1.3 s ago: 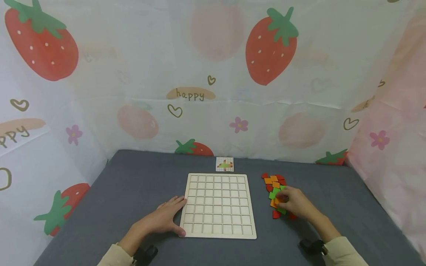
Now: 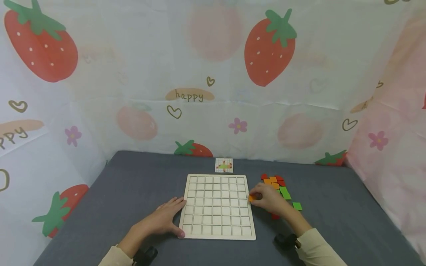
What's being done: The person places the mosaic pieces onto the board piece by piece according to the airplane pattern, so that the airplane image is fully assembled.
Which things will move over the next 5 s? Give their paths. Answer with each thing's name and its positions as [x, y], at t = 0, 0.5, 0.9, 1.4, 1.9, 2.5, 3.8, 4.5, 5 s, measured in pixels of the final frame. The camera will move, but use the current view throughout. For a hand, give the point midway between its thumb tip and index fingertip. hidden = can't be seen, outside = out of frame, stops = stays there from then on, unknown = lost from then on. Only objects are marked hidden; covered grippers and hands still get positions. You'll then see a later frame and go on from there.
orange square tile: [252, 199] [246, 201] stops
right hand: [245, 194] [238, 197] [236, 198] [235, 199] [235, 199] [237, 194] [253, 175] stops

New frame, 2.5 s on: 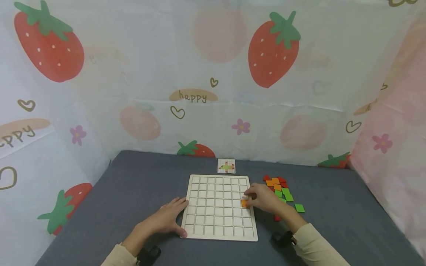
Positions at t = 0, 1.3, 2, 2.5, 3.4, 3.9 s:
right hand: [239, 195] [256, 176] stops

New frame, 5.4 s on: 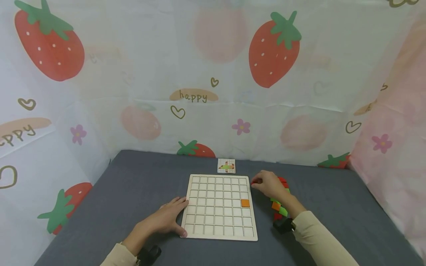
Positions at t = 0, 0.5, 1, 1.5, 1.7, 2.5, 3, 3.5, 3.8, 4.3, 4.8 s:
red quarter-circle tile: [254, 183] [251, 184] [247, 187] [244, 190] [243, 191] [243, 195] stops
right hand: [246, 181] [242, 183] [239, 186] [237, 188] [236, 189] [235, 190] [236, 187] [238, 185] [242, 185] [251, 188] [262, 197]

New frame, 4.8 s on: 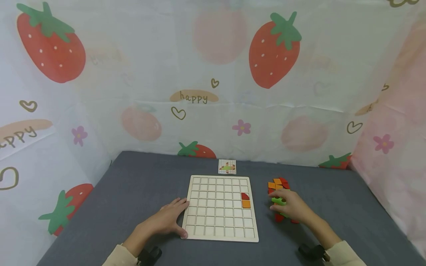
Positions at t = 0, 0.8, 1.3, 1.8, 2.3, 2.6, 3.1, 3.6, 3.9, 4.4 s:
red quarter-circle tile: [279, 218] [279, 218] [278, 219] [277, 219] [273, 216] [270, 215] [265, 212] [260, 211] [256, 211] [252, 211]
right hand: [262, 198] [266, 212] [268, 214] [267, 214] [265, 211] [261, 209] [256, 207] [251, 207] [248, 207] [243, 208]

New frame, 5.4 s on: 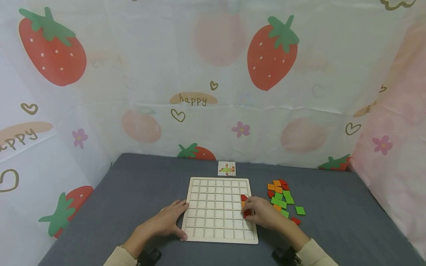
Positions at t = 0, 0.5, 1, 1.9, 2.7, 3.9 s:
right hand: [239, 210] [238, 210] [239, 207] [252, 192] [258, 183] [259, 181]

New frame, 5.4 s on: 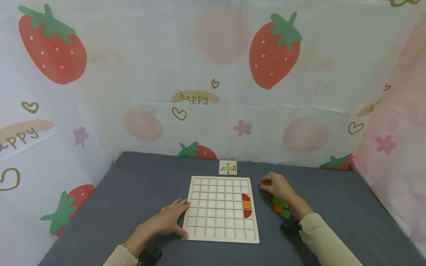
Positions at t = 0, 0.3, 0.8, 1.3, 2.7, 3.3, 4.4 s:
orange square tile: [265, 183] [262, 184] [255, 186] [247, 191] [238, 202] stops
right hand: [255, 181] [251, 182] [245, 184] [238, 189] [229, 201] [229, 201] [249, 180]

